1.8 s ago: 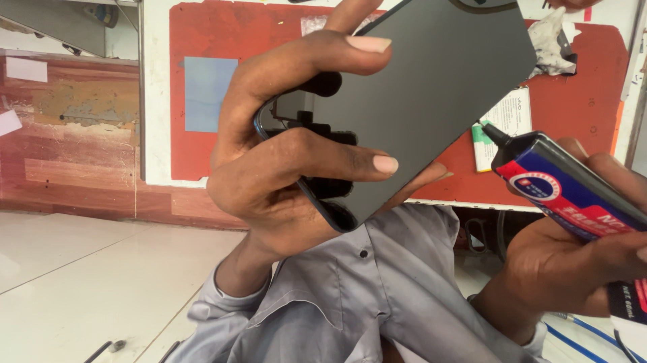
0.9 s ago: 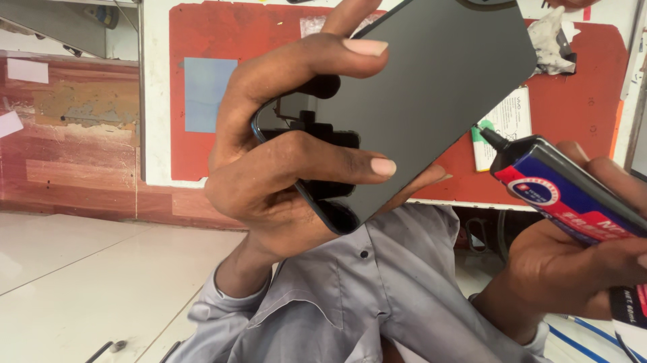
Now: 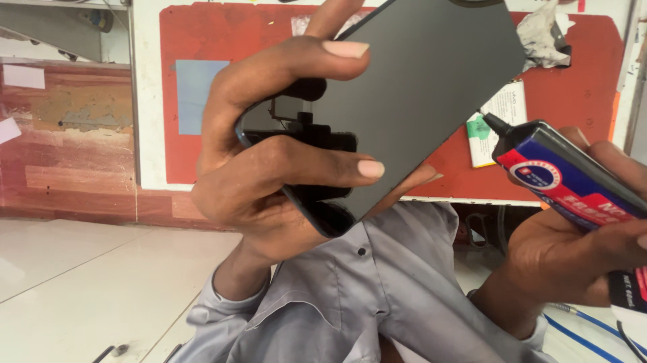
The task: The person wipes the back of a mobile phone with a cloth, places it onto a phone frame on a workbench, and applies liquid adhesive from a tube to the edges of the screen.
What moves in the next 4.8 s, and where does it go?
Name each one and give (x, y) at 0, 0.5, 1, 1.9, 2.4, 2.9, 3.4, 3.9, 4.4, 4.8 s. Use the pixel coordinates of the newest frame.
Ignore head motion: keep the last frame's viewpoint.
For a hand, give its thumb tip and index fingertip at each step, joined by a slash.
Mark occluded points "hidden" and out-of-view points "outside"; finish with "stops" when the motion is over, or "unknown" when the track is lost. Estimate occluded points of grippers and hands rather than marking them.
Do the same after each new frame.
black smartphone: (384, 105) (382, 106) (390, 124) (342, 107) (337, 111) stops
blue and red adhesive tube: (584, 196) (602, 186) (608, 133) (575, 252) (556, 256) (552, 254) (556, 250) (546, 257) (550, 254) (562, 244)
left hand: (432, 188)/(372, 160) (431, 189)/(369, 165) (430, 218)/(346, 51) (425, 183)/(352, 6) (432, 182)/(364, 0) (429, 180)/(358, 9) (429, 179)/(362, 14) (431, 177)/(367, 20) (435, 171)/(374, 18) (427, 175)/(366, 30)
right hand: outside/(628, 161) outside outside/(589, 108) outside/(599, 217) (624, 279)/(582, 217) (617, 273)/(578, 214) (609, 266)/(571, 211) (579, 188)/(532, 186) (609, 279)/(583, 216) (608, 267)/(586, 220)

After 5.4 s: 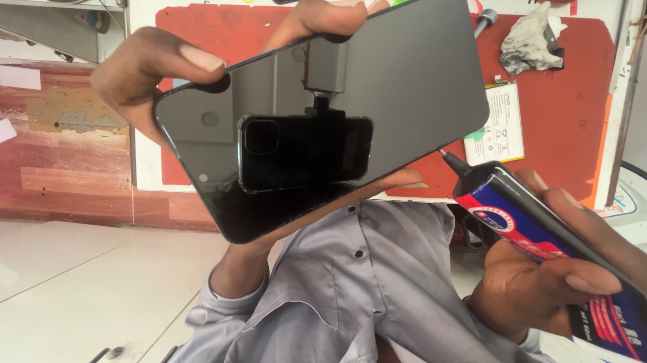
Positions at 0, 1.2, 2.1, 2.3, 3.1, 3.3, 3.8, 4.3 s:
blue and red adhesive tube: (547, 250) (554, 245) (565, 240) (564, 240) (565, 237) (568, 237) (565, 237) (575, 231)
left hand: (421, 177)/(364, 39) (417, 180)/(362, 46) (412, 186)/(355, 33) (405, 192)/(353, 31) (396, 189)/(348, 35) (397, 188)/(347, 43) (377, 172)/(347, 33) (408, 181)/(351, 32)
right hand: (591, 267)/(571, 231) (595, 262)/(577, 223) (616, 269)/(590, 203) (616, 267)/(594, 211) (619, 263)/(592, 203) (620, 262)/(597, 200) (620, 262)/(595, 201) (623, 258)/(597, 201)

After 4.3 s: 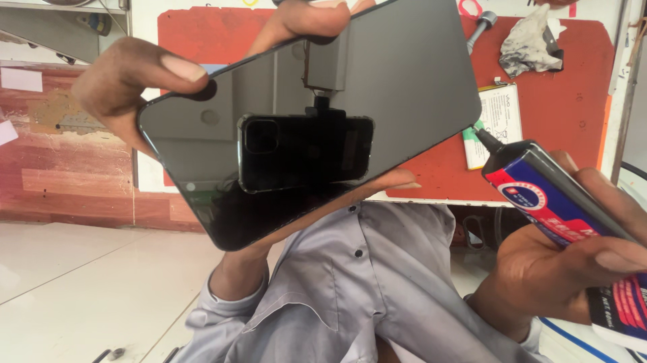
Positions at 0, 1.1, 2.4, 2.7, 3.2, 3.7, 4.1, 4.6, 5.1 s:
black smartphone: (315, 119) (308, 121) (335, 68) (330, 66) (324, 78) (312, 82) (300, 78) stops
blue and red adhesive tube: (575, 230) (573, 232) (514, 243) (489, 247) (525, 251) (497, 255) (489, 254) stops
left hand: (406, 180)/(349, 32) (400, 188)/(363, 50) (223, 59)/outside (231, 40)/outside (208, 38)/(357, 29) (251, 70)/(234, 2) (178, 65)/(337, 59) (186, 71)/(341, 73) (179, 68)/(343, 76)
right hand: (623, 257)/(597, 200) (629, 260)/(599, 198) (551, 274)/(515, 202) (518, 252)/(490, 195) (562, 268)/(541, 207) (524, 261)/(507, 203) (516, 261)/(487, 200) stops

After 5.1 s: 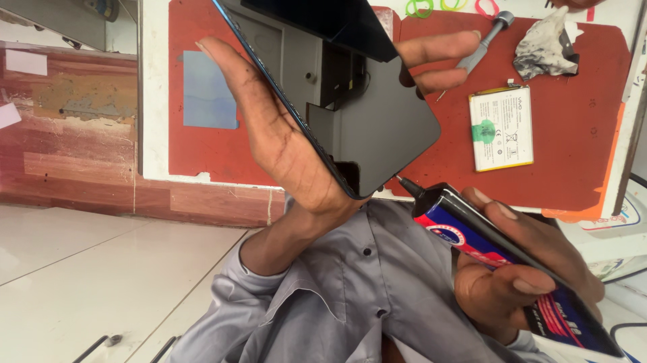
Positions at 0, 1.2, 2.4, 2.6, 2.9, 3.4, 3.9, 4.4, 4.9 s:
blue and red adhesive tube: (508, 266) (507, 266) (493, 274) (498, 272) (493, 274) (512, 262) (515, 261) (517, 258) (520, 255)
left hand: (204, 61)/(374, 79) (203, 60)/(378, 46) (208, 66)/(377, 53) (209, 67)/(374, 62) (209, 68)/(370, 54) (209, 68)/(368, 65) (205, 67)/(370, 68) (205, 69)/(372, 56) (207, 68)/(370, 78)
right hand: (538, 271)/(507, 208) (540, 275)/(504, 212) (521, 288)/(490, 220) (527, 288)/(491, 217) (524, 288)/(491, 220) (544, 275)/(507, 209) (545, 270)/(513, 210) (551, 274)/(524, 211) (555, 269)/(526, 208)

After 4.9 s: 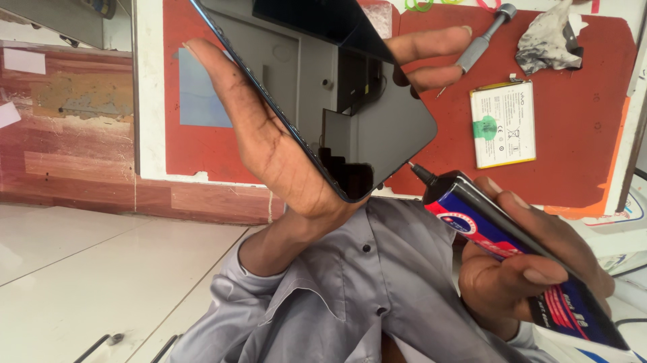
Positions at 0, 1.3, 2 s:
right hand: (555, 270)/(526, 207) (559, 258)/(535, 203) (561, 263)/(542, 207)

